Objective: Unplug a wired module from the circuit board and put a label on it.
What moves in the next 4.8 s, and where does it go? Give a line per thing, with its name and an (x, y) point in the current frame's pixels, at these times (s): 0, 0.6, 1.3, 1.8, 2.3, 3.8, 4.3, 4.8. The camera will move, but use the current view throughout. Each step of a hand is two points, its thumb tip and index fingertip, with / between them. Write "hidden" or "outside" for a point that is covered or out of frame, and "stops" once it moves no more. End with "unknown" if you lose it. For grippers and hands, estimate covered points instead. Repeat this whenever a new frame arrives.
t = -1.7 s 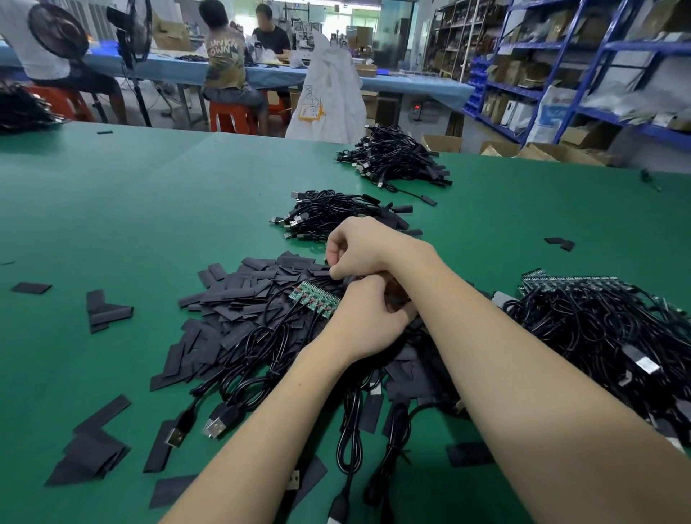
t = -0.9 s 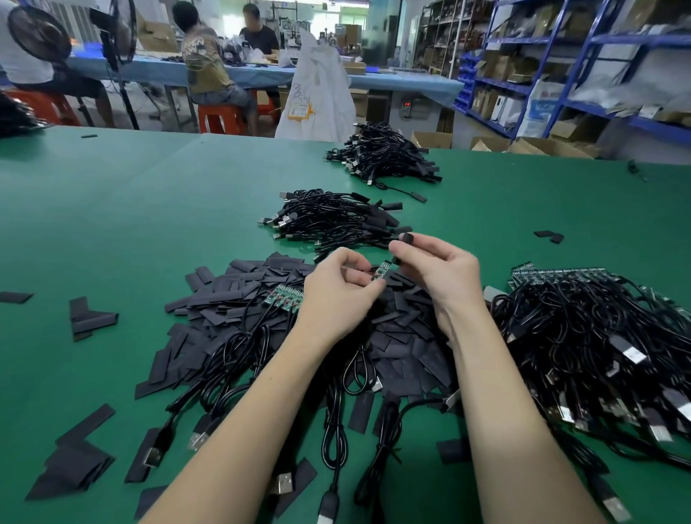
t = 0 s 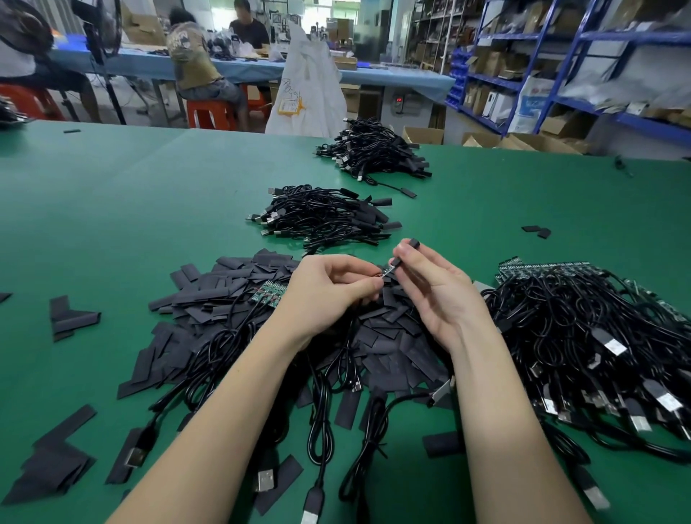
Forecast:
black USB cable with small green module: (343, 363) (339, 361) (341, 357) (348, 349) (351, 346) stops
flat black label sleeve: (406, 252) (397, 255) (388, 258) (381, 254) (382, 251) (381, 249) (385, 252) (388, 252)
left hand: (379, 284)/(378, 277) (375, 286)/(368, 279) (376, 281)/(371, 273) (374, 276)/(367, 267) (376, 271)/(367, 263) (371, 266)/(368, 266) stops
right hand: (400, 251)/(401, 243) (387, 253)/(392, 249) (384, 254)/(387, 250) (378, 247)/(385, 233) (378, 246)/(387, 228) (381, 244)/(388, 224) (383, 245)/(391, 229) (387, 245)/(395, 232)

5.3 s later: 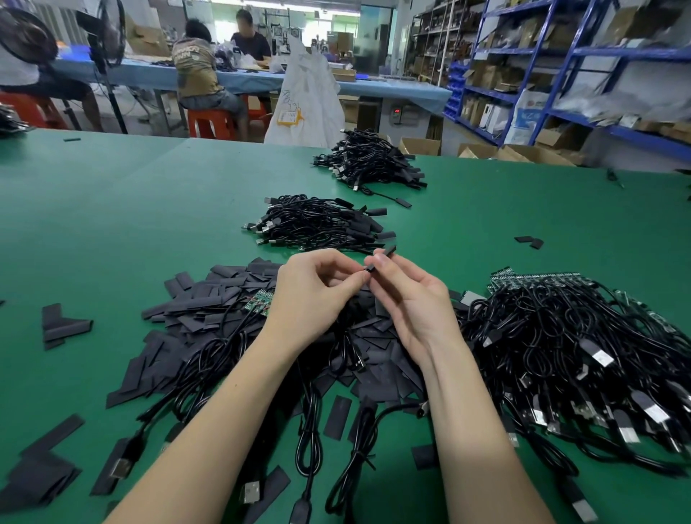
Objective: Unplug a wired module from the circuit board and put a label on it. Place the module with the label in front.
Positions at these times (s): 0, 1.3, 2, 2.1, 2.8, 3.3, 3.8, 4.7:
black USB cable with small green module: (342, 351) (340, 356) (342, 356) (343, 356) (328, 227) hidden hidden hidden
black USB cable with small green module: (309, 432) (309, 432) (309, 432) (309, 432) (309, 432) (309, 432) (307, 430) (320, 386)
green circuit board strip with cables: (259, 303) (259, 303) (259, 303) (259, 303) (259, 303) (288, 313) (280, 316) (291, 315)
flat black label sleeve: (380, 259) (379, 263) (381, 262) (382, 262) (344, 205) hidden hidden hidden
left hand: (367, 276)/(365, 276) (366, 277)/(363, 280) (367, 279)/(365, 281) (368, 279)/(367, 281) (344, 214)/(342, 194) (305, 256)/(299, 274) (305, 249)/(286, 294) (318, 233)/(322, 258)
right hand: (375, 261)/(372, 255) (372, 261)/(369, 258) (379, 252)/(384, 237) (381, 253)/(386, 236) (419, 246)/(411, 245) (321, 291)/(321, 303) (289, 304)/(296, 299) (338, 268)/(341, 267)

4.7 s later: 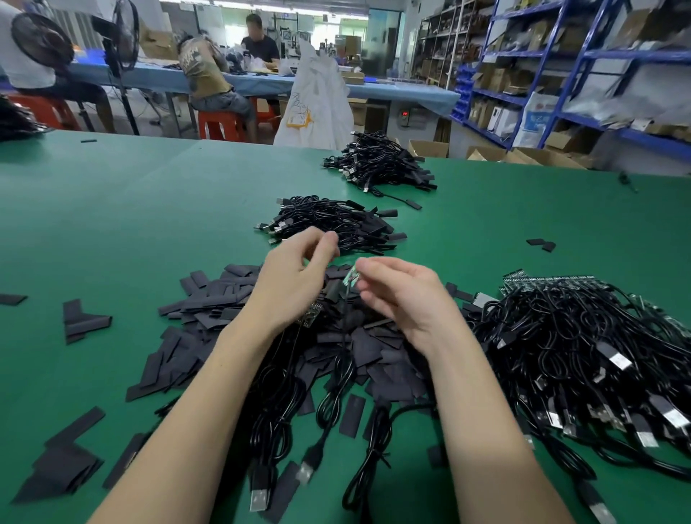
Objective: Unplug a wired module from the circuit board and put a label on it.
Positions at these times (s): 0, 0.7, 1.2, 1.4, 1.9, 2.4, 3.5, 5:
black USB cable with small green module: (337, 384) (347, 362) (347, 363) (347, 363) (347, 362) (338, 373) (343, 366) (338, 362)
flat black label sleeve: hidden hidden hidden (395, 277) (392, 265) (400, 254) (398, 264) (389, 261)
left hand: (334, 233)/(337, 258) (350, 271)/(352, 263) (350, 271)/(352, 263) (350, 270)/(352, 263) (362, 266)/(365, 264) (373, 271)/(374, 272) (369, 283)/(371, 277) (378, 276)/(369, 272)
right hand: (353, 268)/(356, 267) (392, 283)/(396, 276) (403, 279)/(393, 276) (401, 282)/(392, 277) (387, 274)/(389, 256) (397, 263)/(398, 246) (396, 272)/(396, 258) (388, 258)/(392, 242)

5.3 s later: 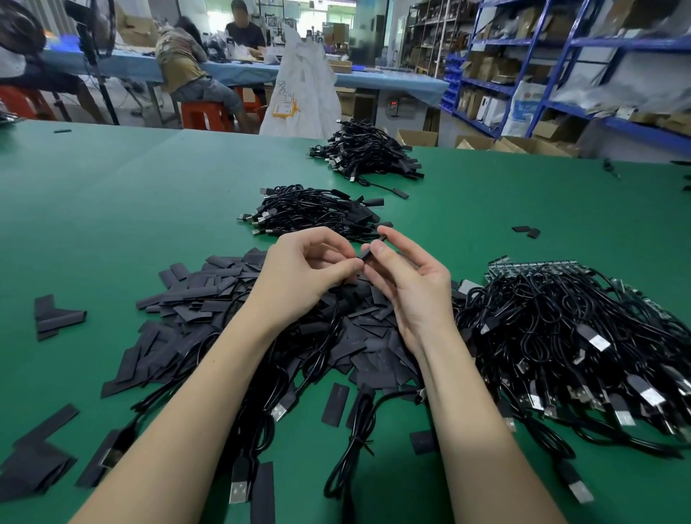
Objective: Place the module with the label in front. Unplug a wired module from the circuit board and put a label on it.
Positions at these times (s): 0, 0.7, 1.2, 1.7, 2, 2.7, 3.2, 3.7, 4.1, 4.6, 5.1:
black USB cable with small green module: (320, 351) (317, 209) (310, 220) hidden hidden hidden hidden hidden hidden hidden hidden
black USB cable with small green module: hidden hidden hidden (262, 392) (263, 389) (268, 384) (280, 340) stops
flat black label sleeve: (374, 247) (383, 162) (355, 199) hidden hidden hidden hidden hidden hidden hidden hidden
left hand: (361, 266)/(354, 259) (368, 163)/(373, 163) (346, 204)/(341, 204) (302, 230)/(300, 266) (299, 227)/(283, 280) (299, 222)/(301, 278) (337, 278)/(331, 265) (338, 278)/(331, 265) (337, 276)/(331, 263) (335, 273)/(327, 261) (342, 278)/(336, 265)
right hand: (371, 247)/(375, 231) (398, 234)/(388, 233) (393, 240)/(382, 239) (291, 298)/(302, 293) (286, 286)/(294, 279) (291, 283)/(297, 277) (356, 250)/(359, 255) (402, 260)/(408, 259) (399, 252)/(395, 250) (357, 280)/(362, 280) (354, 292)/(361, 275)

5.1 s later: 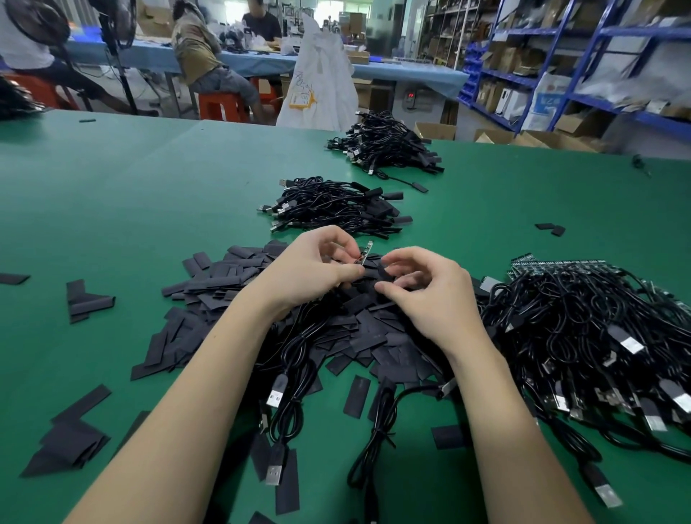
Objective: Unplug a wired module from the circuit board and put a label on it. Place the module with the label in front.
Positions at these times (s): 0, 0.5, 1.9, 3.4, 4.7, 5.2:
black USB cable with small green module: (300, 330) (299, 335) (307, 336) (315, 326) (334, 222) hidden
flat black label sleeve: (385, 274) (398, 260) (409, 251) (402, 245) (373, 194) hidden
left hand: (364, 272)/(357, 258) (372, 279)/(366, 266) (386, 271)/(379, 257) (386, 265)/(382, 257) (353, 197)/(361, 199) (334, 249)/(329, 258)
right hand: (375, 286)/(382, 269) (382, 274)/(397, 257) (403, 251)/(404, 244) (399, 242)/(404, 226) (446, 234)/(425, 241) (412, 242)/(401, 245)

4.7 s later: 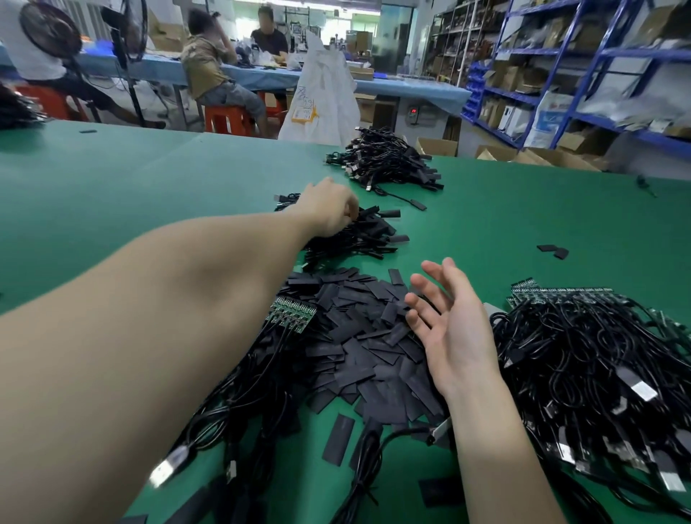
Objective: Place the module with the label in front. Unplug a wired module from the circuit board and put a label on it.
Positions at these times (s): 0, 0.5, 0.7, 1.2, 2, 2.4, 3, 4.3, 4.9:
black USB cable with small green module: (262, 453) (262, 453) (264, 443) (253, 460) (253, 470) (301, 404) (304, 396) (303, 400) (303, 402)
green circuit board strip with cables: (290, 313) (296, 319) (297, 318) (291, 321) (295, 316) (304, 328) (304, 328) (304, 328) hidden
flat black label sleeve: hidden hidden hidden hidden hidden hidden (376, 340) (357, 302) (399, 276)
left hand: (347, 214)/(356, 217) (323, 271)/(318, 280) (306, 284)/(297, 299) (316, 245)/(283, 286) (312, 236)/(306, 306) (347, 265)/(334, 264) (341, 291)/(331, 281) (350, 297)/(345, 286) (360, 299)/(357, 292)
right hand: (441, 260)/(419, 265) (404, 267)/(392, 270) (348, 286)/(344, 291) (304, 304)/(311, 307) (301, 301)/(302, 301) (367, 279)/(367, 278) (370, 350)/(375, 340) (348, 308)/(359, 291) (391, 274)/(397, 268)

